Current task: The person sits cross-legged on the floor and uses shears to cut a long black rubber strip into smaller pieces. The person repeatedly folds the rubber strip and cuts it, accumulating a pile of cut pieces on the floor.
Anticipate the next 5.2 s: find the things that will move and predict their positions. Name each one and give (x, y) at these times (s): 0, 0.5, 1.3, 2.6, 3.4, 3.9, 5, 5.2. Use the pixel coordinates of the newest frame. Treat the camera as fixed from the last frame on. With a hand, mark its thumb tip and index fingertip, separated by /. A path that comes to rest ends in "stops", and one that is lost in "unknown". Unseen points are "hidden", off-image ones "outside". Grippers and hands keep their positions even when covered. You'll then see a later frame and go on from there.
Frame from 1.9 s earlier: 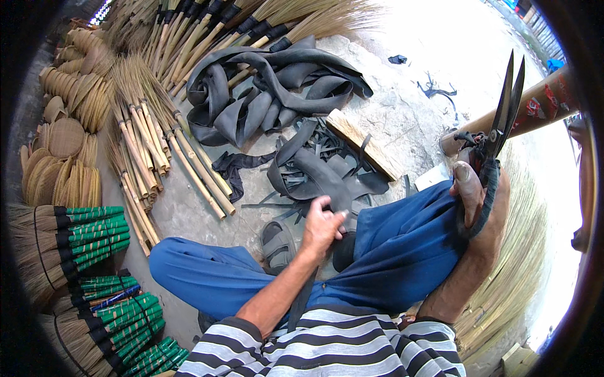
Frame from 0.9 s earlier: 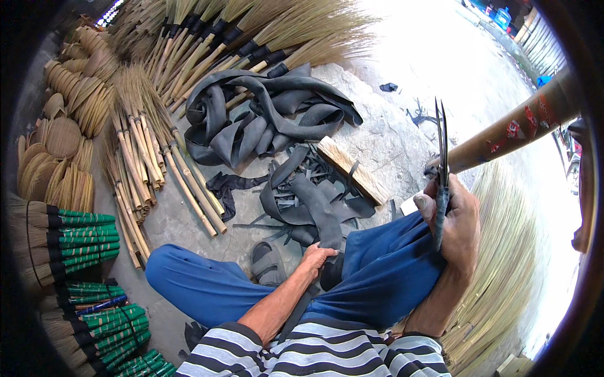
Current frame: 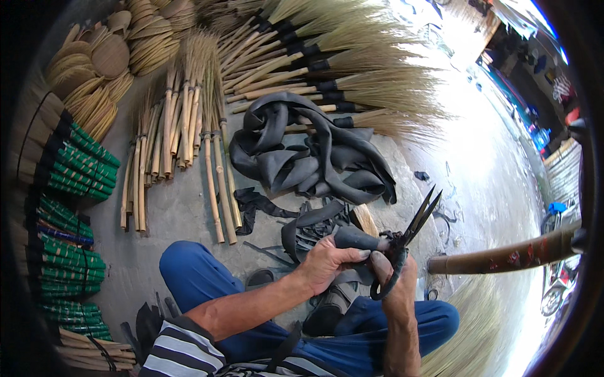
large metal shears with wrapped handles: (400, 245) (365, 250) (333, 265) (335, 264) (338, 264) stops
long wide black rubber strip: (355, 240) (327, 247) (308, 209) (321, 230) (322, 236) stops
left hand: (362, 252)/(370, 243) (331, 253)/(340, 256) (311, 208)/(318, 206) (320, 238)/(325, 241) (330, 248)/(334, 241) (331, 249)/(335, 244) (327, 241)/(332, 234) (330, 250)/(336, 241)
right hand: (375, 254)/(377, 252) (341, 260)/(344, 259) (322, 280)/(337, 282) (322, 277)/(346, 277) (328, 275)/(347, 283) (329, 272)/(351, 278) stops

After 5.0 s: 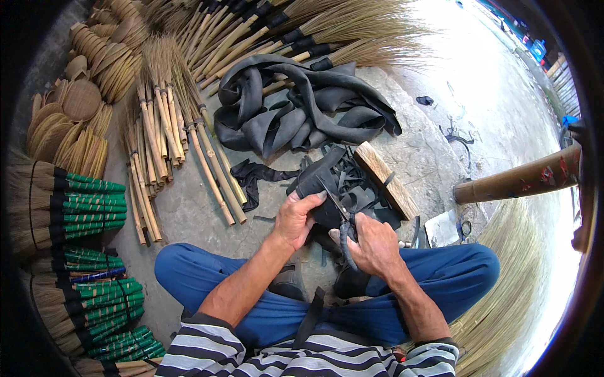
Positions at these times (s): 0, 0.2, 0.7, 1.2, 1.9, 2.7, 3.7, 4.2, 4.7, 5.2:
long wide black rubber strip: (319, 191) (321, 188) (321, 189) (320, 188) (314, 188) (303, 190) (307, 185) (298, 183) (303, 189) (307, 195)
left hand: (323, 193)/(327, 183) (329, 202)/(334, 191) (333, 207)/(337, 199) (331, 205)/(336, 196) (326, 205)/(333, 196) (315, 203)/(321, 190) (317, 203)/(324, 194) (306, 193)/(312, 186) (315, 204)/(321, 196) (315, 203)/(320, 193)
right hand: (334, 233)/(363, 231) (335, 231)/(365, 230) (337, 232)/(366, 233) (336, 232)/(365, 228) (333, 234)/(365, 234) (324, 235)/(356, 236) (325, 231)/(353, 222) (326, 236)/(355, 235) (327, 235)/(356, 229) (328, 235)/(355, 227)

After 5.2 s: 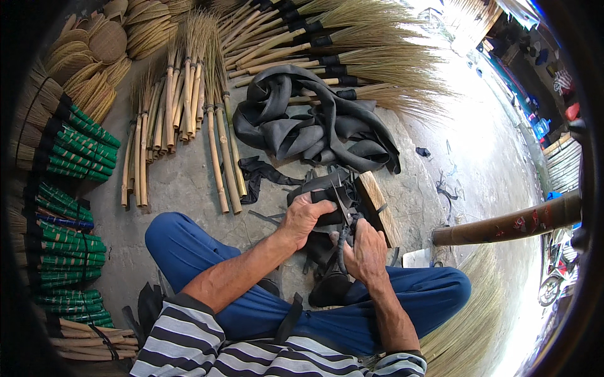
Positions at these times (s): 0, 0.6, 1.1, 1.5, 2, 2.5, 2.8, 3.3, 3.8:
large metal shears with wrapped handles: (347, 221) (350, 219) (368, 213) (370, 215) (373, 213) (377, 211) (358, 217) (344, 225) (344, 227)
long wide black rubber strip: (327, 196) (326, 196) (348, 209) (351, 221) (352, 227) (351, 224) (328, 188) stops
left hand: (333, 204)/(338, 198) (331, 202)/(334, 198) (350, 237)/(356, 229) (349, 229)/(353, 229) (354, 247)/(355, 247) (351, 238)/(354, 235) (323, 183)/(324, 179) (320, 184)/(322, 180) (322, 189)/(323, 185)
right hand: (333, 236)/(357, 234) (341, 236)/(358, 235) (357, 228)/(361, 218) (358, 227)/(365, 222) (362, 226)/(367, 219) (363, 220)/(368, 219) (350, 229)/(356, 240) (335, 240)/(354, 242) (334, 241)/(356, 245)

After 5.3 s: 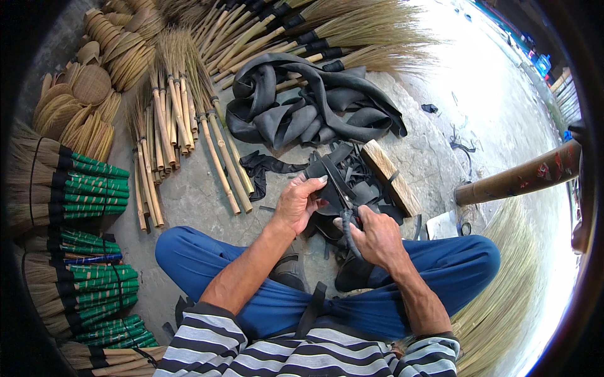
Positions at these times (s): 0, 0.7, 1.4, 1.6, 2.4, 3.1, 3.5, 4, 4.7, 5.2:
long wide black rubber strip: (326, 187) (327, 185) (325, 185) (322, 174) (324, 180) (321, 180) (322, 191) (319, 179) stops
left hand: (324, 182)/(328, 174) (328, 185)/(334, 177) (325, 184)/(331, 179) (334, 194)/(340, 187) (330, 192)/(336, 186) (330, 192)/(333, 184) (319, 180)/(323, 173) (326, 190)/(330, 183) stops

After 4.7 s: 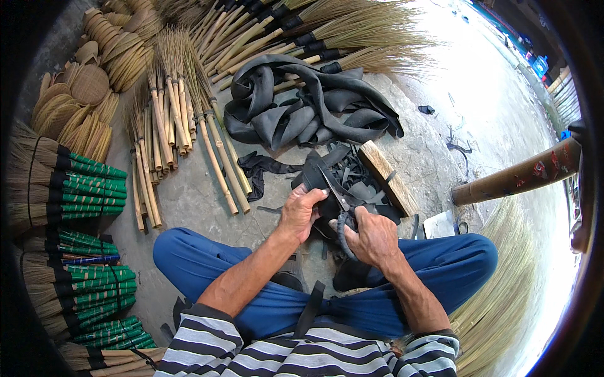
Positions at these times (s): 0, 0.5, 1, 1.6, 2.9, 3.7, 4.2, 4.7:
large metal shears with wrapped handles: (344, 207) (345, 206) (341, 208) (341, 208) (333, 209) (363, 186) (328, 204) (344, 201)
long wide black rubber strip: (317, 179) (319, 181) (318, 188) (319, 196) (327, 213) (341, 216) (304, 205) (325, 205)
left hand: (325, 191)/(327, 183) (324, 192)/(327, 182) (315, 183)/(318, 177) (319, 185)/(320, 179) (327, 199)/(328, 193) (332, 248)/(335, 247) (306, 216)/(308, 214) (324, 211)/(330, 206)
right hand: (337, 226)/(363, 226) (337, 224)/(362, 218) (340, 228)/(359, 221) (336, 225)/(359, 221) (341, 229)/(349, 215) (352, 198)/(360, 194) (329, 225)/(341, 213) (344, 219)/(353, 209)

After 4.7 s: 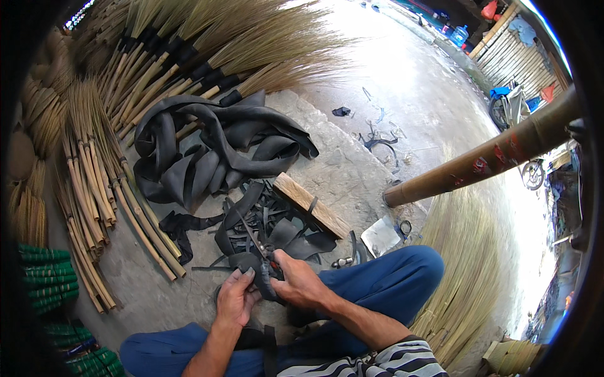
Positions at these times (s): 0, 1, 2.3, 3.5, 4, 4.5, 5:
large metal shears with wrapped handles: (265, 259) (264, 262) (257, 281) (258, 279) (258, 279) (260, 275) (261, 273)
long wide black rubber strip: (248, 266) (211, 243) (212, 250) (221, 251) (226, 255) stops
left hand: (249, 273)/(255, 265) (201, 248)/(202, 248) (205, 251)/(206, 247) (221, 257)/(224, 250) (229, 262)/(233, 253) (241, 268)/(244, 259) (243, 268)/(245, 257)
right hand: (271, 278)/(277, 264) (263, 281)/(276, 274) (255, 301)/(276, 287) (256, 297)/(281, 287) (259, 298)/(282, 288) (260, 293)/(283, 284) (260, 292)/(282, 280)

